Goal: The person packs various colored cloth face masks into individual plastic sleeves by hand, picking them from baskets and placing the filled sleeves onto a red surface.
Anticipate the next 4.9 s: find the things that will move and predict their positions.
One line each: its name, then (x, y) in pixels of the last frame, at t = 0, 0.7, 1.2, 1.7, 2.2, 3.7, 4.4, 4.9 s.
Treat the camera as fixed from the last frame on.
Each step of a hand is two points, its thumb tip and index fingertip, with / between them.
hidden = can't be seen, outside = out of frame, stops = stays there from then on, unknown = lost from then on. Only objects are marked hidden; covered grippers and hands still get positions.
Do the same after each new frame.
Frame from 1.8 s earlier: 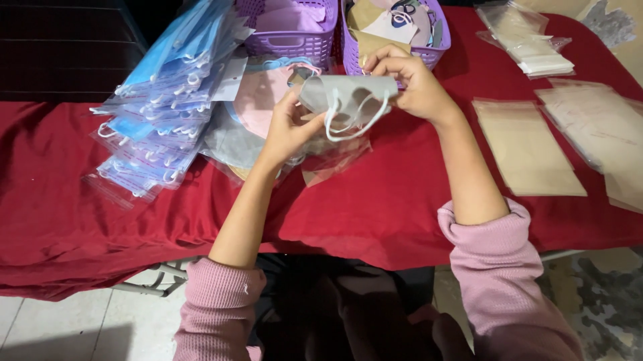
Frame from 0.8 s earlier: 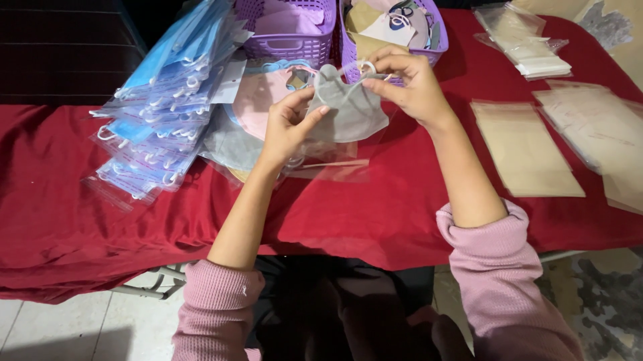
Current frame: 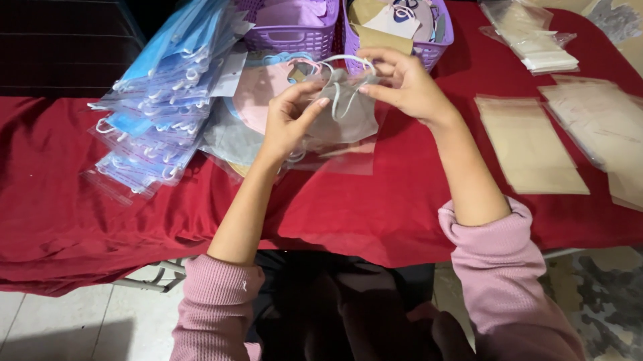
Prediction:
gray cloth face mask: (345, 108) (343, 72) (336, 78) (343, 88) (343, 85) (331, 90) (325, 84) (290, 85)
clear plastic sleeve: (342, 125) (338, 95) (333, 90) (340, 94) (343, 91) (338, 98) (335, 92) (297, 91)
left hand: (326, 101)/(324, 86) (312, 93)/(288, 66) (308, 93)/(291, 63) (318, 98)/(306, 72) (318, 100)/(310, 85) (320, 103)/(318, 96) (311, 92)/(287, 65) (267, 95)/(270, 85)
right hand: (360, 92)/(354, 58) (359, 78)/(368, 50) (363, 80)/(375, 62) (358, 82)/(368, 67) (360, 91)/(372, 79) (351, 95)/(358, 78) (362, 89)/(365, 68) (490, 112)/(497, 106)

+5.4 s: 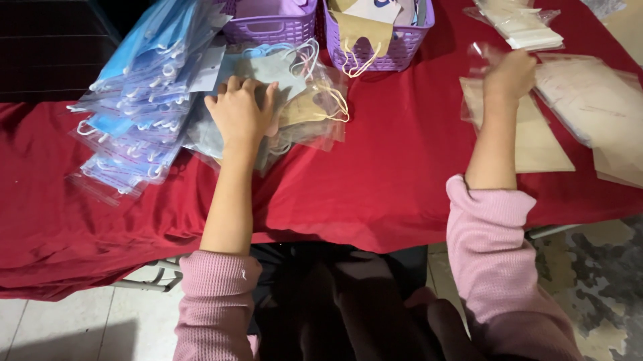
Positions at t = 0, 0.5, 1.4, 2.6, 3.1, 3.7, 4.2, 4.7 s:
tan cloth face mask: (364, 30) (364, 32) (365, 35) (425, 9) (351, 56) (340, 81) (329, 79) (320, 87)
clear plastic sleeve: (490, 85) (342, 95) (303, 88) (319, 86) (312, 108) stops
left hand: (276, 85)/(256, 89) (301, 99)/(302, 93) (290, 84)/(301, 81) (301, 87)/(308, 85) (308, 98)/(312, 94) (311, 103)/(309, 82) (310, 98)/(299, 106) (307, 96)/(311, 81)
right hand: (505, 68)/(507, 66) (356, 48)/(361, 56) (373, 39)/(381, 56) (435, 2)/outside (389, 45)/(371, 32) (383, 68)/(349, 62) (368, 60)/(347, 62) (334, 72)/(311, 33)

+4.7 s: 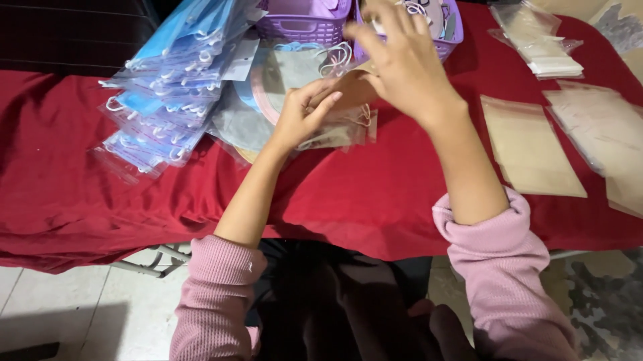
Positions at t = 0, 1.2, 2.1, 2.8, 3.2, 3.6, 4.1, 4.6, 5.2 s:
tan cloth face mask: (354, 88) (342, 88) (316, 85) (303, 92) (273, 83) stops
clear plastic sleeve: (347, 108) (338, 94) (326, 89) (310, 97) (280, 81) stops
pale pink cloth face mask: (397, 19) (397, 19) (397, 19) (397, 19) (397, 19) (397, 19) (397, 19) (389, 11) outside
clear plastic sleeve: hidden hidden hidden (514, 132) (458, 87) (348, 123) (347, 121) (349, 120) (357, 112)
left hand: (340, 95)/(344, 82) (313, 79)/(302, 60) (304, 73)/(288, 58) (285, 79)/(277, 66) (312, 75)/(309, 81) (326, 89)/(335, 81) (321, 83)/(329, 86) (331, 96)/(333, 94) (329, 89)/(329, 87)
right hand: (368, 75)/(353, 34) (361, 80)/(364, 65) (373, 77)/(375, 63) (481, 92)/(504, 92) (456, 43)/(456, 40) (332, 96)/(327, 77) (400, 8)/(417, 8) (396, 49)/(425, 27) outside

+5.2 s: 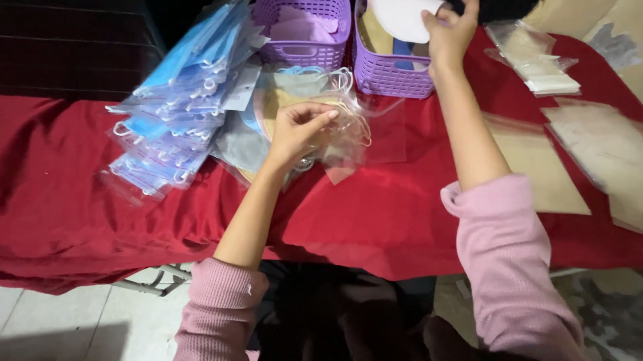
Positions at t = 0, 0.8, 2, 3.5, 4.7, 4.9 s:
pale pink cloth face mask: (402, 17) (385, 84) (356, 127) (374, 89) (347, 120) (343, 124)
clear plastic sleeve: (364, 135) (356, 152) (348, 151) (378, 98) (361, 124) (355, 130)
left hand: (337, 115)/(337, 112) (341, 127)/(342, 120) (333, 117)/(338, 116) (313, 106)/(298, 78) (333, 119)/(331, 104) (334, 121)/(331, 112)
right hand: (423, 14)/outside (407, 66)/(413, 56) (385, 100)/(373, 112) (381, 97)/(397, 50) (353, 117)/(357, 100) (345, 124)/(362, 110)

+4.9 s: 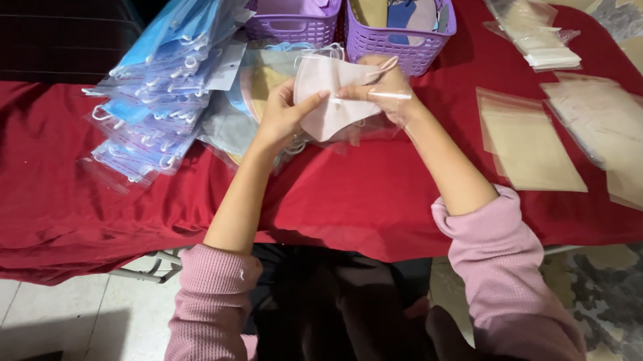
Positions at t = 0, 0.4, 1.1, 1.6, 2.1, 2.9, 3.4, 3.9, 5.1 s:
pale pink cloth face mask: (334, 94) (314, 97) (288, 86) stops
clear plastic sleeve: (347, 100) (327, 102) (293, 106) stops
tan cloth face mask: (370, 12) (370, 12) (370, 12) (370, 12) (370, 12) (370, 12) outside hidden (346, 84)
clear plastic sleeve: hidden (533, 142) (468, 79) (352, 121) (335, 114) (335, 113) (334, 113) (334, 115) (346, 122)
left hand: (325, 93)/(322, 85) (295, 94)/(282, 57) (312, 79)/(300, 85) (328, 91)/(327, 85) (319, 91)/(322, 90) (327, 103)/(327, 94) (325, 105)/(326, 97) (327, 96)/(325, 90) (328, 97)/(329, 106)
right hand: (337, 97)/(354, 82) (473, 60)/(472, 57) (472, 58)/(478, 56) (335, 85)/(331, 72) (368, 14)/(389, 7) (367, 32)/(391, 9) (363, 10)/(361, 2) unknown

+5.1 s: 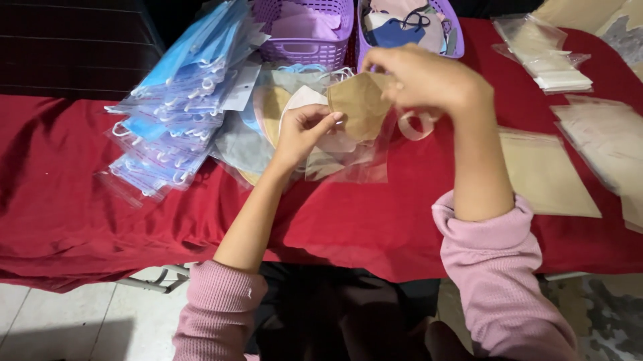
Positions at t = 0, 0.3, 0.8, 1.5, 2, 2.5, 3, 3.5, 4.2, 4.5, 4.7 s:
tan cloth face mask: (360, 103) (360, 111) (360, 112) (356, 117) (351, 85) (343, 81) (336, 87) (328, 94) (308, 86) (294, 98) (292, 98)
clear plastic sleeve: (360, 140) (360, 142) (357, 142) (358, 132) (351, 102) (347, 95) (343, 97) (335, 102) (317, 94) (303, 105) (300, 106)
left hand: (341, 115)/(342, 124) (344, 118)/(344, 124) (340, 116)/(341, 118) (341, 117)/(343, 108) (314, 96)/(276, 66) (313, 98)/(303, 88) (320, 102)/(310, 94) (323, 104)/(317, 103) (305, 96)/(292, 96) (278, 107)/(259, 80) (272, 109)/(253, 72)
right hand: (386, 95)/(366, 75) (364, 77)/(349, 78) (357, 89)/(339, 90) (353, 103)/(346, 87) (360, 80)/(361, 63) (359, 81)/(364, 66) (349, 87)/(364, 73) (334, 94)/(341, 77) (345, 81)/(351, 49) (462, 67)/(465, 55) (489, 94)/(491, 85)

